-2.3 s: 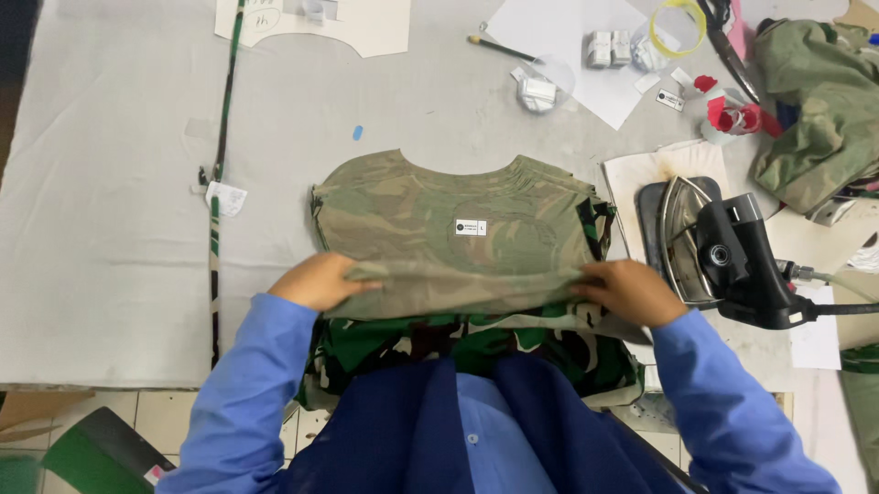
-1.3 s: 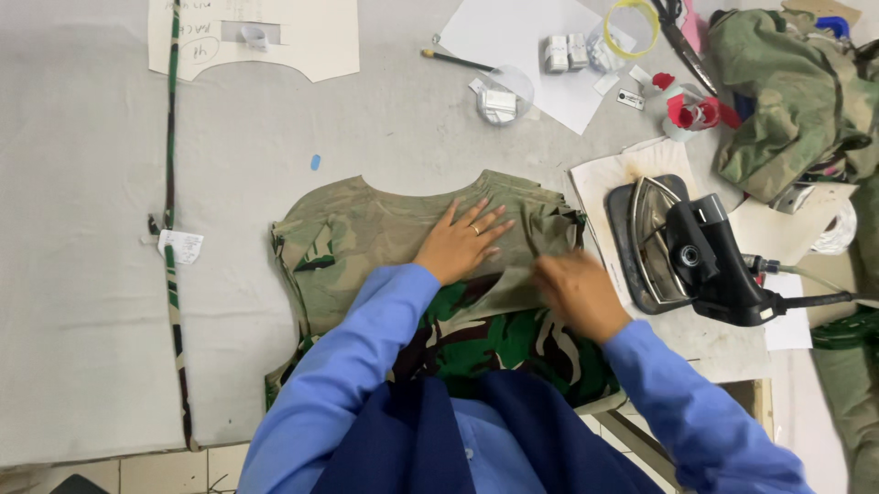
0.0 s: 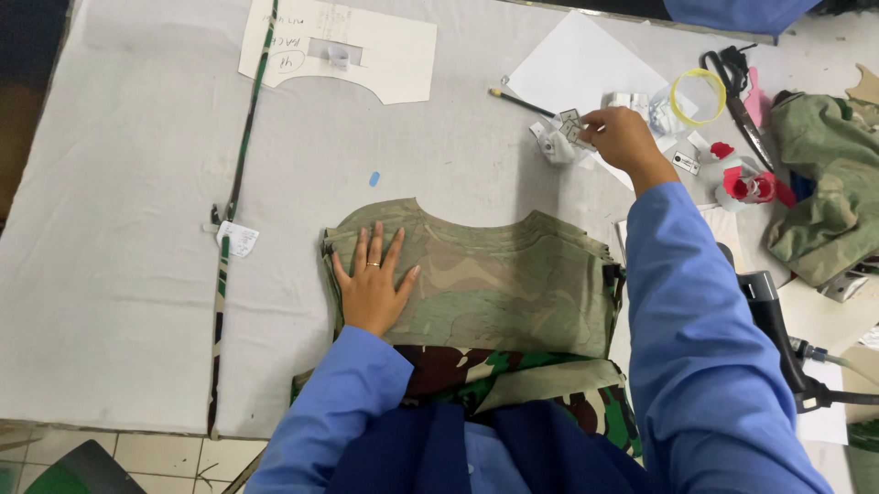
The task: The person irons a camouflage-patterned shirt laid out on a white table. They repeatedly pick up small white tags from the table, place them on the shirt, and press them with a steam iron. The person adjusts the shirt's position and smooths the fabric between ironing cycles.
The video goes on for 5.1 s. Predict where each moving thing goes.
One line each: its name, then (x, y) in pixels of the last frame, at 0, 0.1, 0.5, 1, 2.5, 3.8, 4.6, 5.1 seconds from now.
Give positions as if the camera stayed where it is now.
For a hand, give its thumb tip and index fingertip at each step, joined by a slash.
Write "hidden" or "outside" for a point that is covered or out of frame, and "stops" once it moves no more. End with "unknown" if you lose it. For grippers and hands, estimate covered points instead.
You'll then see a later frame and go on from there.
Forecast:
black steam iron: (764, 329) (764, 329) (764, 329) (764, 329) (734, 320) stops
small white size tag: (571, 125) (569, 132) (596, 142) (485, 288) (484, 286) (484, 286) hidden hidden
left hand: (417, 269)/(402, 232) (416, 269)/(401, 231) (418, 270)/(403, 233) (453, 293)/(444, 254) (380, 248)/(368, 229) (441, 316)/(439, 295) (385, 257)/(381, 243) (398, 234)/(380, 231)
right hand: (587, 135)/(584, 126) (588, 135)/(581, 125) (598, 138)/(595, 125) (489, 288)/(501, 276) (733, 278)/(764, 294) (562, 341)/(572, 299) (583, 282)/(596, 265) (579, 249)/(589, 251)

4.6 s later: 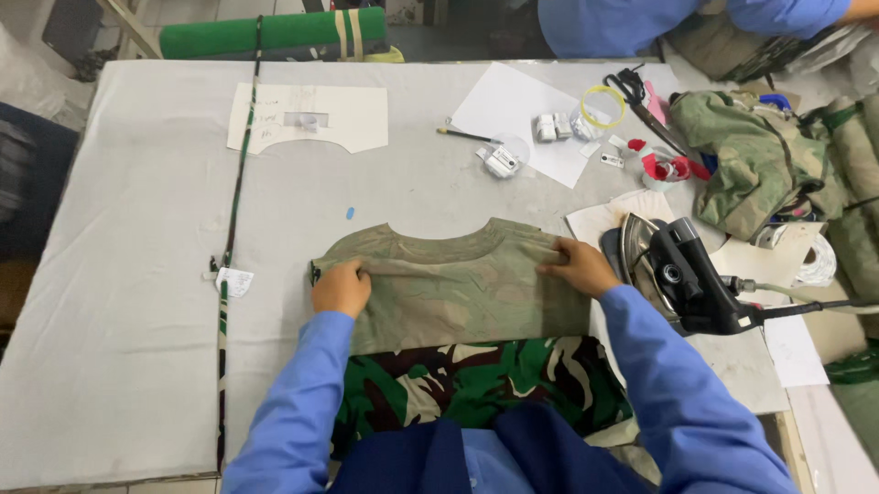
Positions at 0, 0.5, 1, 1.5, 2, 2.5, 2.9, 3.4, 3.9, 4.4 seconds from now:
black steam iron: (679, 276) (679, 276) (679, 276) (679, 276) (679, 276) (679, 276) (679, 276) (679, 276) (548, 259) (546, 259)
small white size tag: hidden hidden (506, 150) (498, 144) (465, 308) (457, 285) stops
left hand: (365, 276)/(361, 267) (374, 256)/(359, 257) (404, 271)/(378, 241) (417, 283)/(404, 255) (460, 308)/(456, 311) (440, 287)/(394, 251) (444, 291)/(395, 250) (408, 271)/(376, 248) (342, 264)/(333, 263) (339, 259)/(331, 263)
right hand: (543, 271)/(552, 255) (535, 245)/(544, 245) (509, 155)/(511, 150) (507, 147)/(508, 143) (469, 304)/(470, 298) (468, 286)/(490, 274) (467, 283)/(490, 273) (592, 242)/(628, 218) (526, 262)/(538, 233) (514, 252)/(533, 233)

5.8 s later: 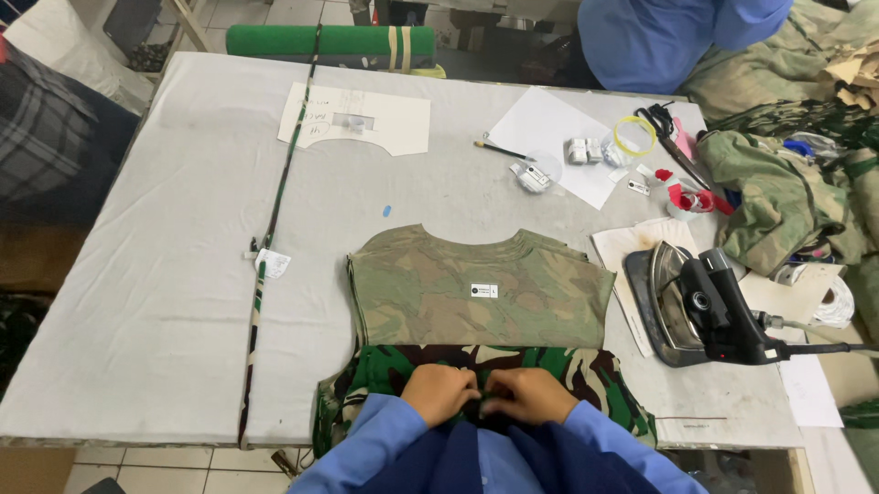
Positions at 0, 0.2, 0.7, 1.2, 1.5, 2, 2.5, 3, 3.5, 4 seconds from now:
camouflage shirt panel: (478, 373) (481, 373) (486, 346) (481, 308) (480, 308) (480, 300) stops
small white size tag: hidden hidden hidden hidden hidden hidden (534, 173) (488, 291) stops
left hand: (478, 394)/(469, 390) (497, 399)/(469, 383) (407, 324)/(405, 316) (416, 257)/(404, 258) (416, 257)/(405, 254) (446, 294)/(429, 257) (439, 279)/(428, 246) (454, 289)/(421, 257) (473, 295)/(429, 251) (473, 293)/(435, 255)
right hand: (483, 412)/(492, 394) (496, 377)/(500, 381) (588, 336)/(569, 322) (558, 270)/(565, 266) (569, 269)/(574, 260) (539, 270)/(557, 240) (538, 180)/(540, 180) (500, 293)/(518, 283) stops

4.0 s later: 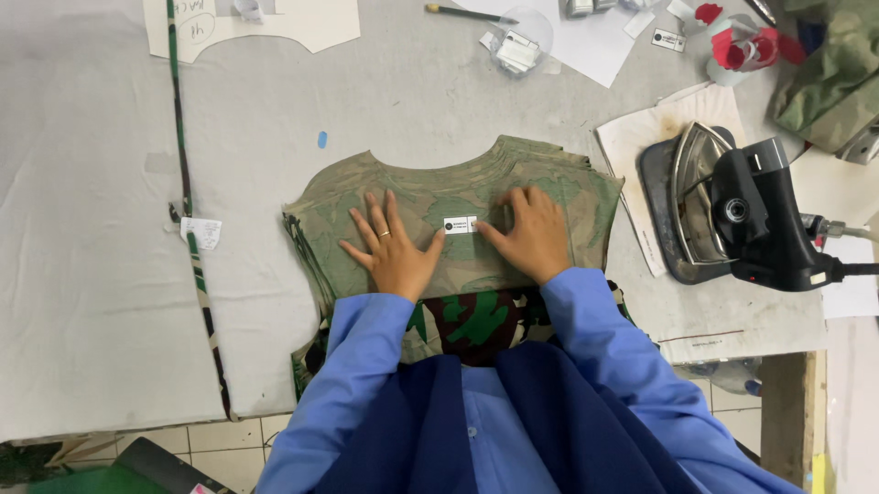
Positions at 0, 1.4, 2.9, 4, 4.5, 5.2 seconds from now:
small white size tag: hidden hidden hidden (511, 46) (472, 237) (456, 224)
left hand: (442, 234)/(388, 193) (319, 208)/(317, 210) (346, 223)/(347, 209) (362, 218)/(328, 187) (398, 241)/(377, 206) (459, 247)/(426, 217)
right hand: (478, 228)/(504, 207) (720, 152)/(744, 153) (571, 188)/(578, 180) (512, 51)/(518, 44) (473, 256)/(483, 235) (465, 233)/(475, 227)

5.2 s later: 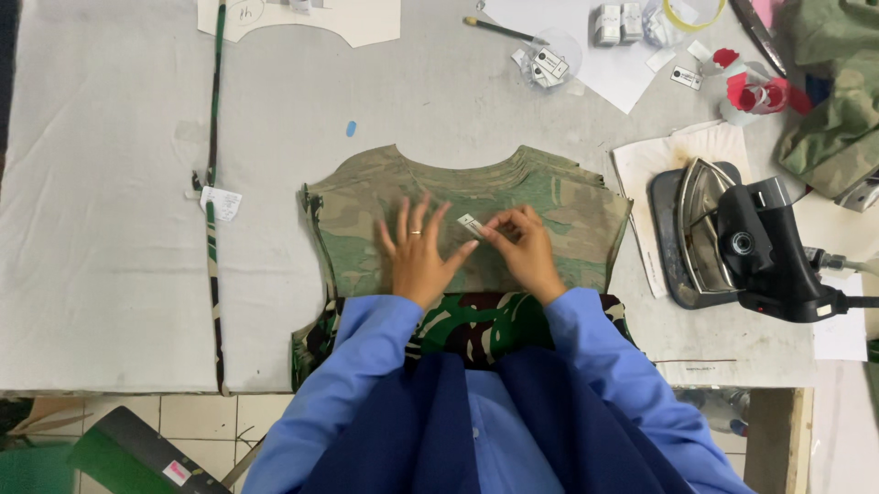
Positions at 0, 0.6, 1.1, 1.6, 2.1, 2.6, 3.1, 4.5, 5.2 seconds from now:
black steam iron: (746, 243) (746, 243) (746, 243) (746, 243) (723, 226) (482, 221) (744, 245) (754, 242) (754, 242)
left hand: (475, 243)/(446, 212) (448, 226)/(431, 207) (453, 235)/(407, 188) (452, 227)/(411, 187) (354, 189)/(335, 187) (339, 189)/(333, 195) (343, 192)/(330, 196) (368, 241)/(362, 234) (442, 251)/(450, 219)
right hand: (481, 231)/(491, 228) (481, 227)/(487, 218) (488, 232)/(518, 218) (496, 232)/(522, 214) (717, 183)/(756, 176) (434, 242)/(445, 201) (743, 196)/(775, 202) (587, 248)/(585, 227) (512, 236)/(527, 197)

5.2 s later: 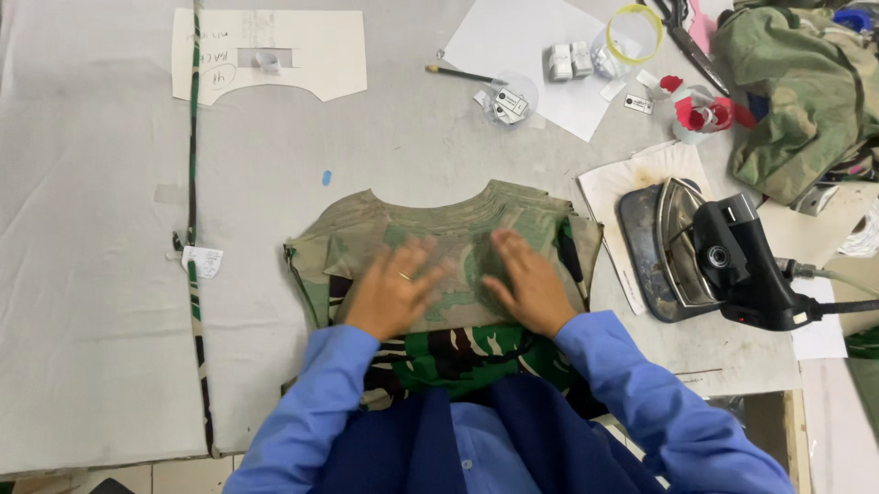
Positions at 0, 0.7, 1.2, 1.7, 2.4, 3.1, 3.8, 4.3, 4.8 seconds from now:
black steam iron: (722, 257) (722, 257) (722, 257) (722, 257) (722, 257) (713, 249) (520, 252) (722, 273) (722, 273)
small white size tag: hidden (500, 100) (504, 102) (457, 270) (454, 261) stops
left hand: (424, 290)/(429, 259) (413, 265)/(393, 226) (390, 259)/(364, 223) (392, 257)/(366, 224) (435, 268)/(383, 225) (334, 243)/(307, 232) (316, 237)/(301, 243) (384, 275)/(366, 255) (436, 362)/(441, 350)
right hand: (491, 270)/(501, 231) (510, 109)/(512, 104) (505, 112)/(505, 104) (455, 284)/(455, 261) (468, 267)/(496, 250) (713, 201)/(749, 214) (490, 256)/(498, 223) (655, 238)/(684, 193) (461, 381)/(465, 354)

